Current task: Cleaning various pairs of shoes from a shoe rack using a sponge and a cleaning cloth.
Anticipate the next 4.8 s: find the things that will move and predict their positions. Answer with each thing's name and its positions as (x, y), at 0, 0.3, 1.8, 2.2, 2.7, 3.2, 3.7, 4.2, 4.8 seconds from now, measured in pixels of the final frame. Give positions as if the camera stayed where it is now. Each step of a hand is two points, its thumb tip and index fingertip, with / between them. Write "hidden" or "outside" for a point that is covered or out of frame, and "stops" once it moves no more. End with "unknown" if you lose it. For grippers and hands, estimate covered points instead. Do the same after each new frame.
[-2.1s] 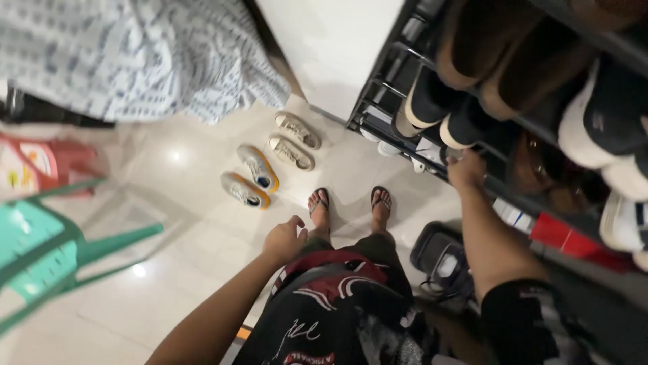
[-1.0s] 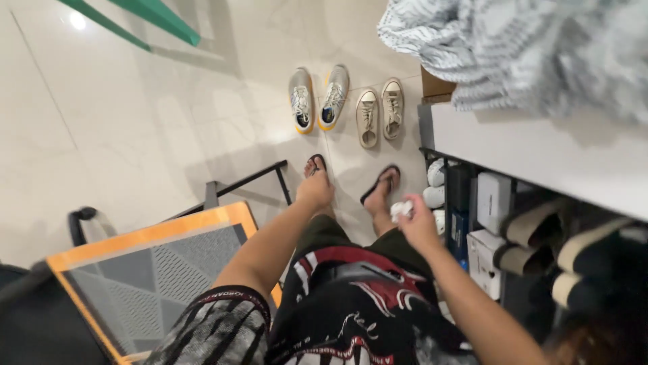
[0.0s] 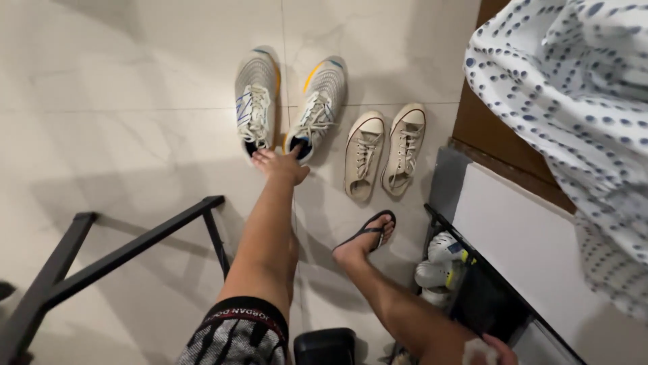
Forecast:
grey running sneaker with orange sole: (257, 104) (268, 120) outside outside hidden outside outside hidden hidden
grey running sneaker with orange sole: (317, 108) (322, 121) outside outside hidden hidden outside outside outside
left hand: (307, 170)/(295, 148) (319, 170)/(295, 163) outside outside unknown

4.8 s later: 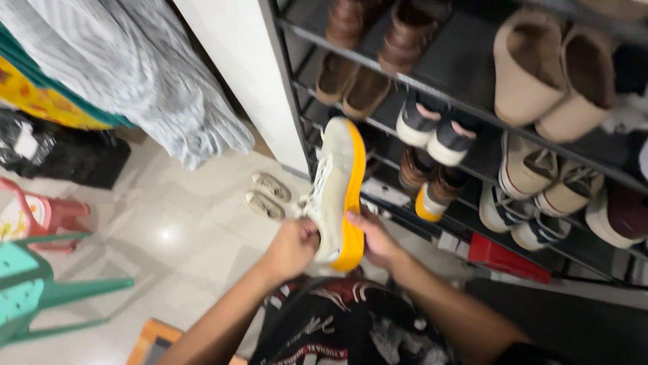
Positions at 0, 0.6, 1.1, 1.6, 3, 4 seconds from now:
grey running sneaker with orange sole: (337, 195) (263, 161) (216, 124) (190, 125) (246, 144) (298, 202)
round yellow sponge: outside outside outside outside (221, 80) (337, 195)
left hand: (313, 236)/(318, 239) (236, 225)/(262, 206) (242, 200)/(246, 154) (193, 208)/(183, 159) (233, 203)/(239, 143) (278, 287)/(289, 207)
right hand: (349, 215)/(337, 208) (262, 194)/(275, 161) (198, 168)/(230, 120) outside (249, 85)/(216, 54) (350, 231)/(343, 199)

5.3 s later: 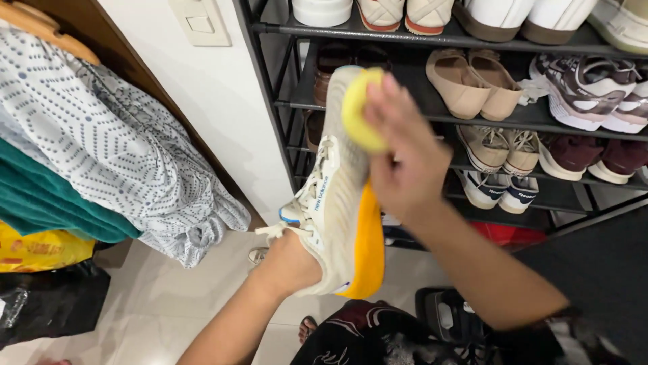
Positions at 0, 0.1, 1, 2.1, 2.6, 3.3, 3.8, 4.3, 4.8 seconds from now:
grey running sneaker with orange sole: (342, 193) (335, 194) (330, 153) (315, 139) (332, 170) (324, 159) (308, 160) (272, 134) (305, 143)
round yellow sponge: (363, 109) (355, 178) (341, 248) (337, 199) (348, 172) (336, 130) (338, 182) (332, 207) (344, 130)
left hand: (339, 251)/(338, 216) (340, 249)/(341, 208) (340, 225)/(339, 193) (331, 193)/(325, 162) (345, 226)/(342, 195) (331, 219)/(333, 192) (326, 218)/(322, 193) (312, 194)/(306, 169) (330, 187)/(325, 161)
right hand: (391, 132)/(373, 100) (383, 185)/(363, 159) (379, 248)/(343, 234) (360, 219)/(335, 195) (372, 190)/(343, 167) (366, 139)/(345, 117) (340, 192)/(338, 168) (332, 211)/(327, 195) (342, 146)/(338, 130)

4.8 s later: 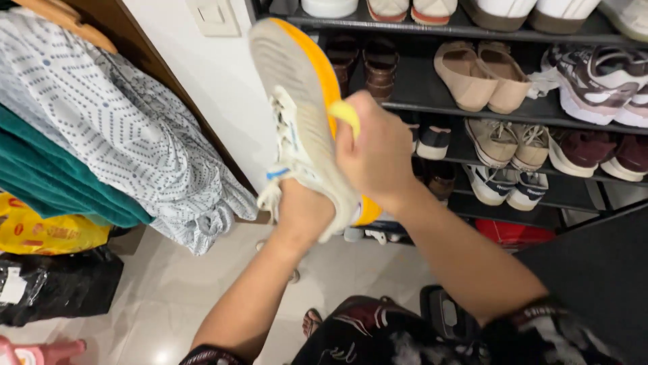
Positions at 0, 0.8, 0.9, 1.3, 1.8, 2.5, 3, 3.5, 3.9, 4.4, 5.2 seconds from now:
grey running sneaker with orange sole: (307, 130) (329, 125) (330, 131) (330, 159) (308, 164) (295, 178) (289, 214) (267, 215) (270, 207) (336, 212) (301, 157)
round yellow sponge: (345, 116) (314, 175) (324, 191) (370, 144) (376, 130) (352, 169) outside outside outside (405, 10) (514, 97)
left hand: (331, 174)/(326, 148) (306, 125)/(321, 114) (303, 121)/(322, 108) (341, 158)/(347, 142) (333, 219)/(341, 167) (288, 201)/(307, 173) (286, 231)/(299, 207) (266, 218)/(268, 203) (239, 207)/(247, 193) (267, 207)/(301, 189) (350, 182)/(353, 182)
right hand: (343, 132)/(339, 116) (318, 186)/(314, 172) (329, 189)/(322, 176) (362, 145)/(371, 133) (381, 143)/(370, 126) (378, 184)/(348, 169) outside outside outside outside (496, 93)/(508, 64)

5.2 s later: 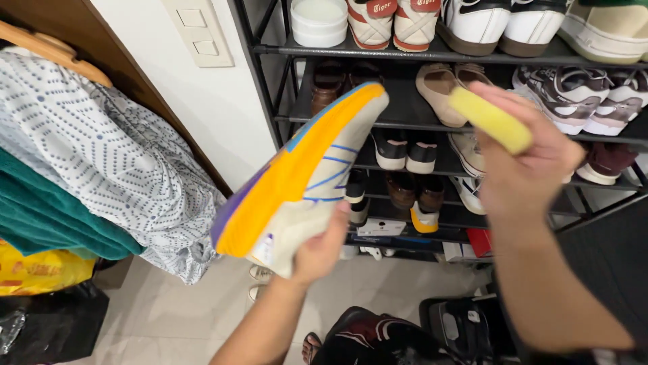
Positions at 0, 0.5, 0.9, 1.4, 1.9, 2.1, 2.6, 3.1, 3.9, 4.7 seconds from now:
grey running sneaker with orange sole: (301, 182) (313, 218) (310, 210) (338, 227) (352, 220) (343, 214) (345, 198) (345, 165) (329, 178) (320, 208)
round yellow sponge: (490, 120) (395, 118) (333, 238) (445, 140) (445, 166) (389, 220) (435, 125) (336, 218) (332, 230) (377, 171)
left hand: (349, 204)/(351, 203) (364, 237)/(366, 219) (369, 258)/(374, 257) (400, 257)/(401, 243) (412, 252)/(417, 260) (402, 250)/(401, 255) (327, 257)/(343, 201) (279, 234)/(339, 192) (274, 247)/(304, 195) (374, 243)/(384, 245)
right hand: (475, 117)/(482, 93) (403, 145)/(394, 116) (391, 191)/(381, 163) (462, 129)/(453, 111) (429, 218)/(411, 193) (430, 201)/(421, 175) (429, 153)/(420, 131) (342, 245)/(323, 230) (370, 237)/(353, 187) (401, 148)/(380, 138)

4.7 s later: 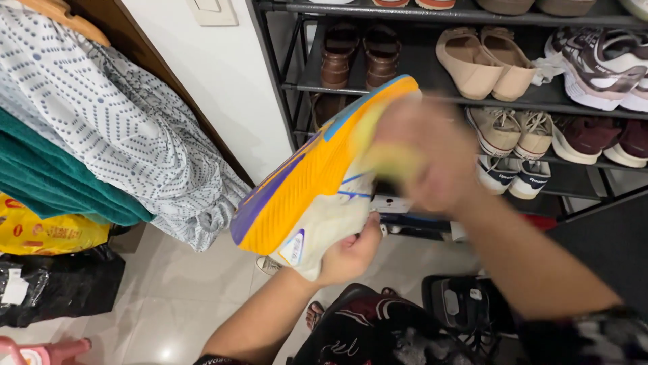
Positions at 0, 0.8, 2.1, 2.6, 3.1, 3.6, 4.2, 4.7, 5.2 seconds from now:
grey running sneaker with orange sole: (319, 182) (318, 187) (338, 167) (333, 166) (356, 148) (350, 161) (350, 129) (338, 135) (334, 102)
round yellow sponge: (383, 145) (332, 235) (440, 100) (358, 145) (325, 204) (386, 141) (408, 96) (400, 116) (329, 205)
left hand: (375, 222)/(386, 225) (367, 247)/(377, 234) (328, 217)/(337, 172) (264, 196)/(319, 156) (288, 193)/(333, 165) (288, 192)/(327, 152) (282, 175)/(332, 139) (271, 175)/(316, 140) (267, 158)/(311, 126)
right hand: (412, 120)/(389, 108) (386, 185)/(362, 171) (440, 111)/(432, 90) (367, 167)/(345, 148) (353, 211)/(326, 180) (410, 151)/(383, 132) (403, 146)/(397, 101) (428, 140)/(434, 99) (342, 252)/(329, 213)

